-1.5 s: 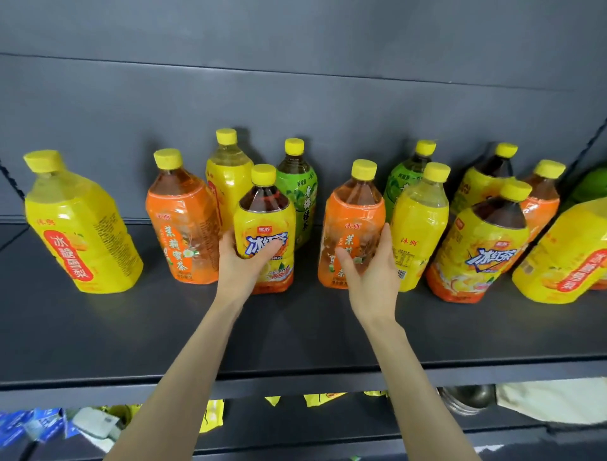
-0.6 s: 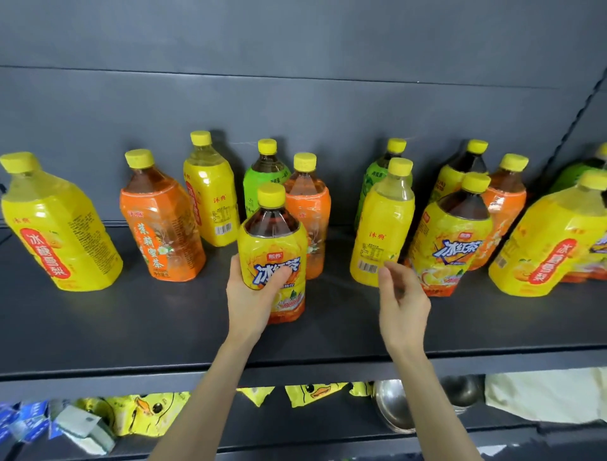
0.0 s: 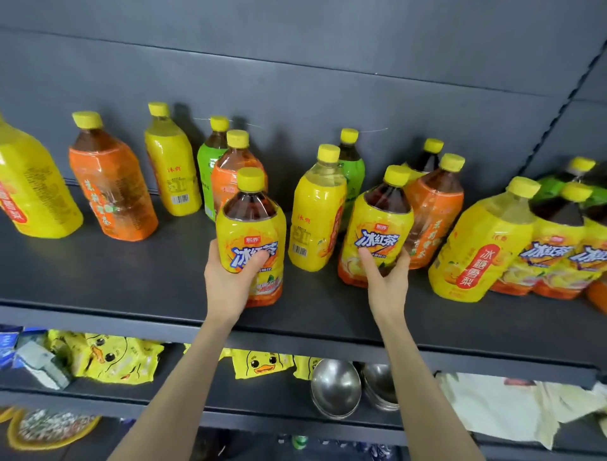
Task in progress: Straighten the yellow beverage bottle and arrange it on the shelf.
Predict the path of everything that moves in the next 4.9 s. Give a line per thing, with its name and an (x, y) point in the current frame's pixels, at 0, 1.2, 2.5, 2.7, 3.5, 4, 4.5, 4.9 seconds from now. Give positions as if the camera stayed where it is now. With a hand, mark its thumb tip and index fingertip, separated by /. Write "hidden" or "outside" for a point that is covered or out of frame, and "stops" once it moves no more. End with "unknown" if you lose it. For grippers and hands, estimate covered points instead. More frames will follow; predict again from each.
yellow-label iced black tea bottle: (251, 245) (381, 283) outside outside outside outside outside outside
yellow-label iced black tea bottle: (377, 233) (478, 314) outside outside outside outside outside outside
left hand: (270, 251)/(243, 236) (415, 285)/(380, 267) outside outside outside outside outside outside
right hand: (359, 248)/(386, 237) (498, 304)/(476, 293) outside outside outside outside outside outside

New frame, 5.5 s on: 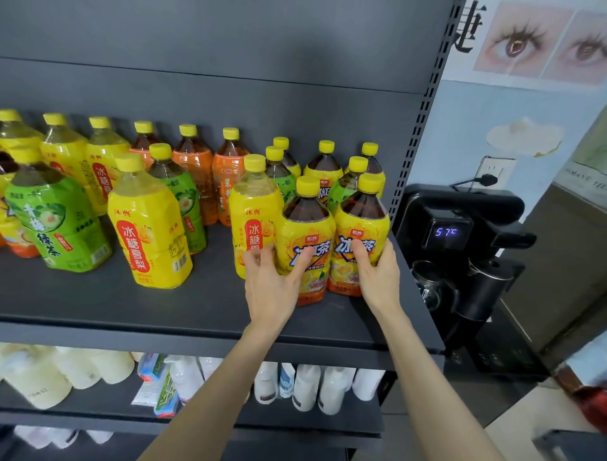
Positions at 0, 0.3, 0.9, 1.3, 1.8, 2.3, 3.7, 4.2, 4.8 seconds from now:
green plum tea bottle: (281, 179) (281, 179) (281, 179) (281, 179) (280, 181) (265, 93) (133, 271) (151, 265) (122, 275)
green plum tea bottle: (346, 188) (346, 188) (346, 188) (346, 188) (339, 177) (343, 88) (162, 276) (177, 270) (148, 280)
left hand: (310, 248)/(274, 240) (299, 239)/(272, 234) (289, 142)/(275, 140) (289, 155)/(286, 156) (284, 145)/(290, 156) (268, 4)/(277, 22) (120, 186)/(149, 203) (141, 225)/(131, 202) (110, 250)/(82, 209)
right hand: (352, 237)/(367, 232) (365, 238)/(383, 228) (342, 157)/(356, 148) (343, 163)/(349, 152) (340, 152)/(337, 167) (351, 27)/(344, 47) (187, 197)/(203, 214) (192, 233)/(232, 209) (171, 237)/(212, 214)

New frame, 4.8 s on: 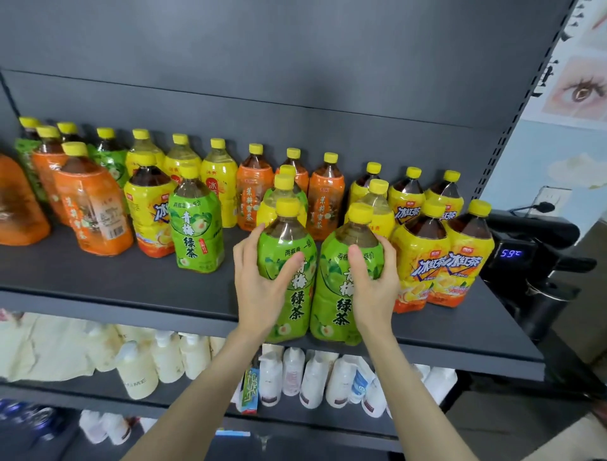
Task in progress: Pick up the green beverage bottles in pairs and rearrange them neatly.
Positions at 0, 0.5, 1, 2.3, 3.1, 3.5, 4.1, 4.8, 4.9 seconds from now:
green plum tea bottle: (286, 276) (73, 278) outside outside outside stops
green plum tea bottle: (346, 278) (156, 262) outside outside stops
left hand: (299, 254)/(266, 220) (72, 247)/(36, 213) outside outside outside outside outside outside outside
right hand: (351, 245)/(369, 229) (145, 223)/(166, 205) outside outside outside outside outside outside outside

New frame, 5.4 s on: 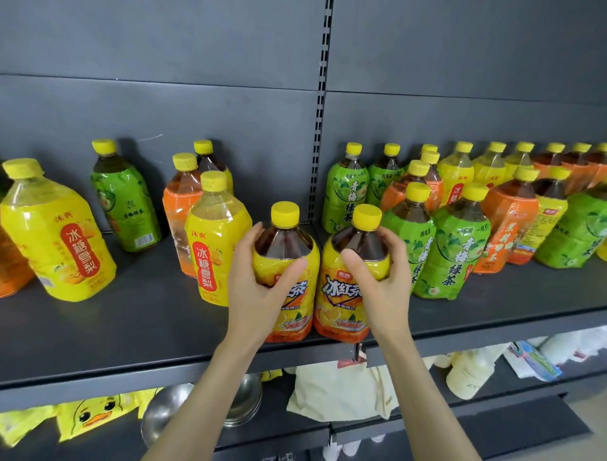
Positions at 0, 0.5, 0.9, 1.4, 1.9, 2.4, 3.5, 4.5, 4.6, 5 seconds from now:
yellow-label iced black tea bottle: (285, 278) (293, 279) (451, 310) outside outside outside outside outside stops
yellow-label iced black tea bottle: (353, 278) (370, 278) (571, 318) outside outside outside outside outside stops
left hand: (301, 259)/(267, 222) (304, 277)/(278, 259) (506, 317)/(461, 303) outside outside outside outside outside outside outside
right hand: (347, 251)/(371, 224) (378, 272)/(379, 257) outside/(565, 292) outside outside outside outside outside outside outside

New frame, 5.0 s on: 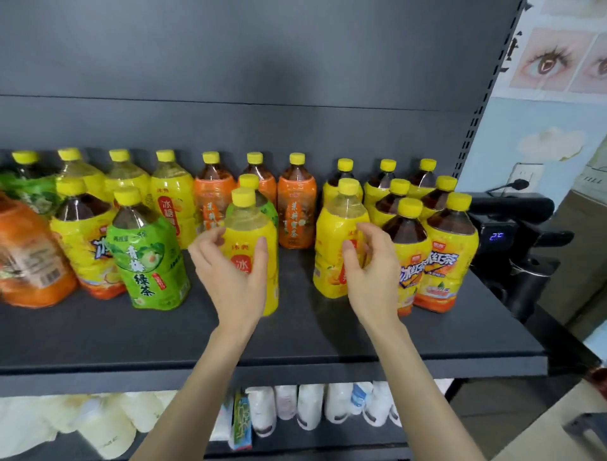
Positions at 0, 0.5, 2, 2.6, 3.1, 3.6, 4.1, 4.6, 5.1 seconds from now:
yellow pear drink bottle: (249, 255) (247, 257) (193, 312) outside outside (8, 265) (14, 260) stops
yellow pear drink bottle: (340, 240) (332, 240) (270, 308) (69, 312) (61, 288) (80, 266) stops
left hand: (260, 236)/(227, 230) (254, 225)/(227, 210) (174, 322)/(178, 293) outside outside outside outside/(10, 254) (14, 282)/(1, 282) (146, 218)/(118, 200)
right hand: (347, 240)/(354, 223) (320, 220)/(358, 196) (262, 299)/(270, 287) (26, 300)/(68, 288) (7, 282)/(86, 266) (38, 262)/(101, 250) (28, 261)/(116, 254) (124, 258)/(126, 265) (230, 220)/(240, 216)

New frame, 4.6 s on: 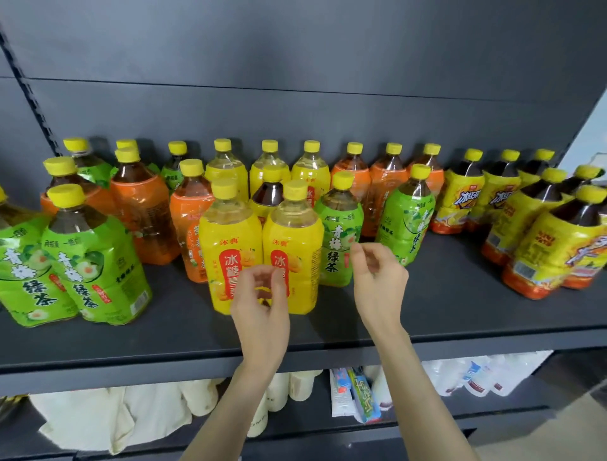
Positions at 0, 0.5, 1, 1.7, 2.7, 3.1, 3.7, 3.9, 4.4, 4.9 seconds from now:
green plum tea bottle: (339, 231) (339, 231) (356, 234) (366, 242) (69, 386) outside (38, 276) (42, 268) (10, 267) outside
green plum tea bottle: (406, 219) (406, 219) (408, 220) (416, 234) (178, 349) (100, 304) (103, 268) (94, 261) (82, 263) (32, 268)
left hand: (275, 268)/(277, 268) (366, 206)/(334, 189) (368, 188)/(347, 191) (389, 250)/(355, 239) (53, 395)/(58, 362) outside (33, 286)/(31, 272) (46, 280)/(36, 270) (14, 286)/(8, 256) outside
right hand: (354, 244)/(349, 251) (423, 207)/(425, 203) (415, 202)/(427, 185) (421, 235)/(422, 214) (152, 339)/(189, 300) (75, 289)/(116, 278) (82, 262)/(127, 242) (76, 255)/(129, 238) (64, 262)/(127, 245) (52, 203)/(57, 203)

